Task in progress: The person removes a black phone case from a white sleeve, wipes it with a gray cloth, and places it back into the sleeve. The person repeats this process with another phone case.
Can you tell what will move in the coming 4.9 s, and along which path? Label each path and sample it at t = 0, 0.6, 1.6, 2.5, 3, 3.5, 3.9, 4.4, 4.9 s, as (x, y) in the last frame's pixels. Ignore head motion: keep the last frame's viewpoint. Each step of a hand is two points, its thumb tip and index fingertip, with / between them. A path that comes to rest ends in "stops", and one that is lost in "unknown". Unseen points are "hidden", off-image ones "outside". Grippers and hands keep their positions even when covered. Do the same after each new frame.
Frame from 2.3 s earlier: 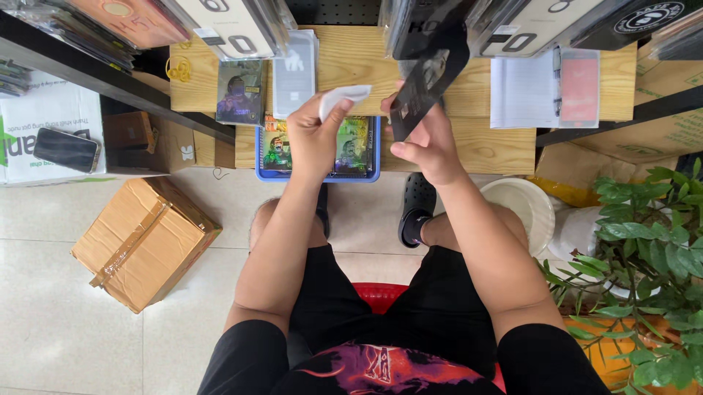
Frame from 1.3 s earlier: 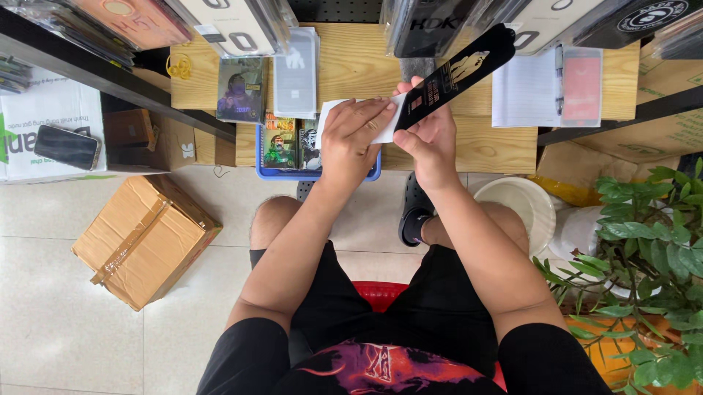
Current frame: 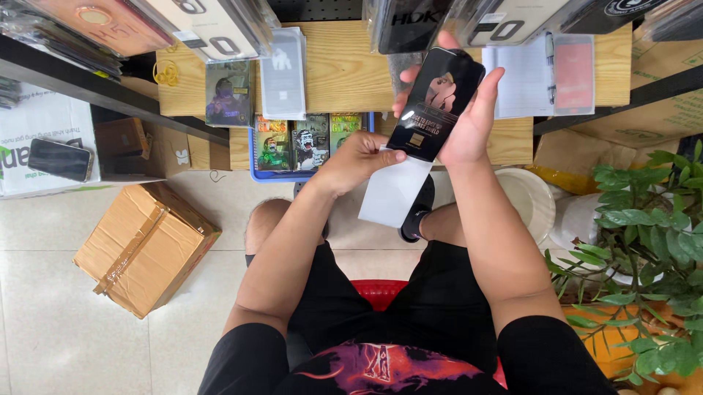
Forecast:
black screen protector with gorilla print: (436, 104) (426, 115) (424, 118) (387, 117) (367, 112) hidden hidden hidden hidden
white translucent sleeve: (395, 190) (392, 186) (395, 186) (375, 169) (363, 156) (360, 152) (363, 143) (354, 126) (366, 98)
left hand: (406, 156)/(406, 163) (406, 168)/(409, 156) (407, 170)/(413, 153) (389, 138)/(382, 106) (369, 123)/(358, 96) (368, 119)/(358, 99) (358, 109)/(363, 109) (327, 94)/(336, 94) (352, 109)/(326, 91)
right hand: (501, 72)/(440, 37) (478, 85)/(420, 53) (473, 89)/(419, 57) (417, 101)/(387, 84) (374, 134)/(371, 105) (370, 135)/(363, 104) (376, 125)/(373, 103) (362, 138)/(359, 125) (386, 101)/(406, 90)

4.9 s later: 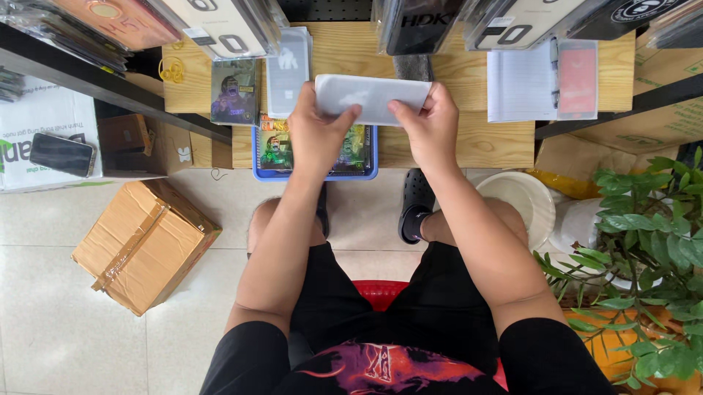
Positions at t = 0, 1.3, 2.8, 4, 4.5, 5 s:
white translucent sleeve: (371, 100) (375, 95) (369, 101) (373, 70) stops
left hand: (357, 110)/(332, 92) (338, 101)/(334, 101) (354, 104)/(348, 93) (334, 98)/(336, 88) (344, 107)/(346, 96) (349, 110)/(350, 100)
right hand: (391, 103)/(411, 93) (401, 103)/(408, 90) (395, 99)/(402, 98) (367, 109)/(370, 87) (372, 113)/(377, 90) (376, 110)/(374, 91)

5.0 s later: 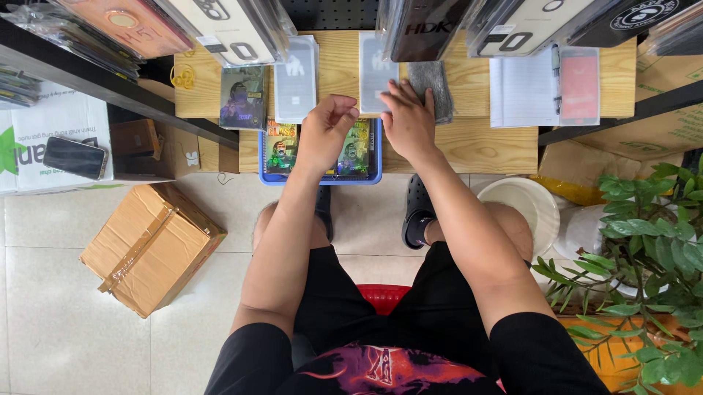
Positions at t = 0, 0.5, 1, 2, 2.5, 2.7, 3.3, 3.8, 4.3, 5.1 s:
black screen protector with gorilla print: hidden hidden hidden hidden hidden hidden hidden (345, 62) (369, 59) (456, 114)
white translucent sleeve: (294, 78) (294, 78) (294, 78) (296, 78) (305, 77) (332, 76) (354, 120) (350, 119) (370, 120) (423, 171)
left hand: (355, 113)/(357, 104) (309, 98)/(305, 92) (297, 96)/(285, 94) (302, 109)/(273, 92) (293, 91)/(300, 95) (328, 107)/(327, 108) (316, 89)/(381, 88) (313, 98)/(389, 108) (339, 82)/(402, 103) (419, 166)/(446, 155)
right hand: (382, 114)/(380, 96) (394, 97)/(395, 85) (422, 106)/(430, 84) (394, 129)/(394, 122) (382, 128)/(384, 122) (370, 120)/(368, 119) (364, 161)/(365, 166) (367, 158)/(366, 159) (397, 146)/(397, 137) (495, 85)/(473, 76)

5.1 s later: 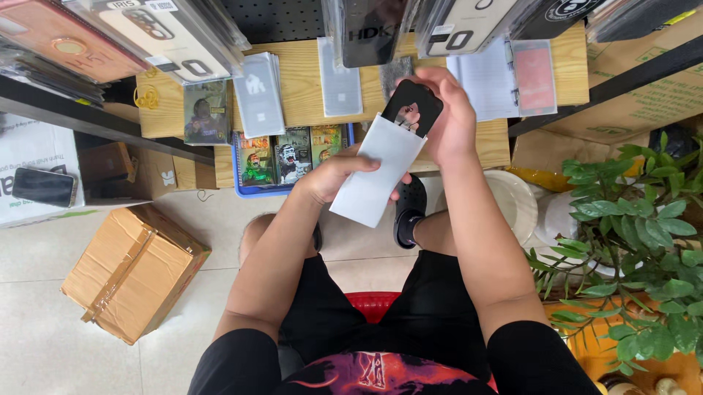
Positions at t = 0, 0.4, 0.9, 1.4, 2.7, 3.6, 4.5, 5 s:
black screen protector with gorilla print: (409, 113) (441, 106) (444, 107) (387, 145) (340, 146) (290, 124) (336, 145) (296, 129)
white translucent sleeve: (377, 171) (381, 187) (378, 183) (370, 199) (338, 147) (285, 119) (331, 146) (291, 124)
left hand: (378, 167)/(406, 153) (372, 195)/(410, 178) (369, 188)/(405, 178) (360, 131)/(413, 152) (311, 106)/(361, 110) (247, 93)/(299, 82) (307, 107)/(350, 104) (257, 93)/(294, 71)
right hand: (441, 82)/(421, 76) (506, 57)/(467, 49) (516, 62)/(474, 54) (425, 76)/(381, 91) (353, 144)/(358, 91) (305, 219)/(287, 180) (337, 170)/(324, 118) (305, 221)/(283, 187)

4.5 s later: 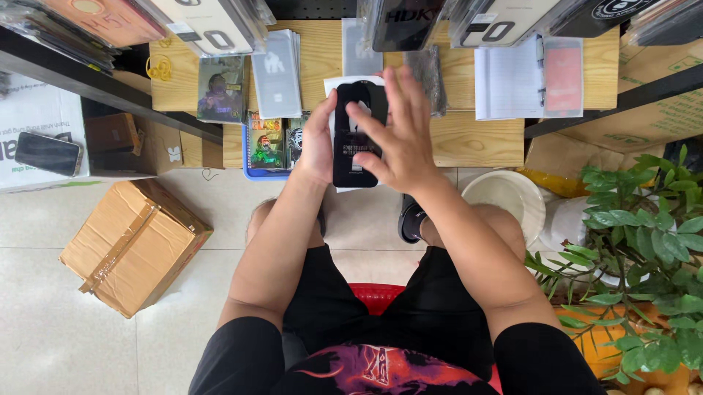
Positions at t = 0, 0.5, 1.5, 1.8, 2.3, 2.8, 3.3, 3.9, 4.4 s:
black screen protector with gorilla print: (359, 134) (319, 114) (353, 142) (346, 132) (363, 151) (364, 145) (358, 138) (363, 137) (357, 136)
white translucent sleeve: (354, 134) (315, 108) (353, 139) (349, 131) (363, 150) (364, 145) (358, 136) (360, 129) (354, 130)
left hand: (334, 92)/(377, 92) (283, 72)/(323, 52) (342, 93)/(381, 109) (310, 79)/(370, 82) (353, 97)/(390, 121) (352, 98)/(387, 107) (335, 90)/(381, 108) (331, 89)/(368, 75) (324, 90)/(364, 75)
right hand: (360, 160)/(351, 105) (320, 210)/(301, 173) (377, 150)/(375, 91) (337, 197)/(314, 157) (376, 154)/(356, 99) (361, 157)/(352, 97) (385, 137)/(380, 79) (399, 138)/(392, 78) (397, 153)/(382, 95)

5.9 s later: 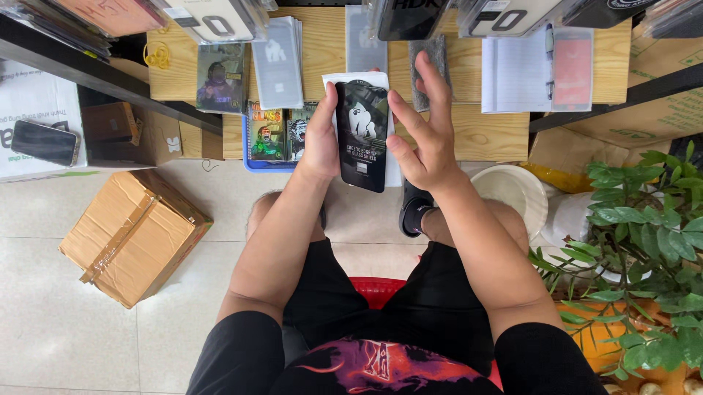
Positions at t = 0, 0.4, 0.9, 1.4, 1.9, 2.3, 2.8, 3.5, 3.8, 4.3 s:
black screen protector with gorilla print: (361, 135) (362, 137) (363, 138) (336, 116) (307, 99) (308, 99) (357, 127) (320, 101) (312, 96) (311, 94)
white translucent sleeve: (361, 129) (362, 131) (361, 132) (337, 107) (313, 91) (313, 90) (356, 121) (322, 95) (315, 93) (316, 96)
left hand: (330, 83)/(377, 75) (331, 84)/(377, 76) (331, 85)/(377, 78) (295, 67)/(350, 71) (257, 57)/(309, 57) (260, 57)/(309, 56) (331, 75)/(366, 82) (276, 61)/(324, 46) (264, 62)/(288, 36) (259, 68)/(280, 42)
right hand: (393, 134)/(389, 97) (393, 135)/(389, 100) (394, 137)/(390, 102) (378, 166)/(360, 121) (363, 180)/(348, 146) (369, 185)/(351, 152) (383, 146)/(385, 94) (367, 153)/(354, 118) (369, 162)/(353, 122) (352, 169)/(342, 128)

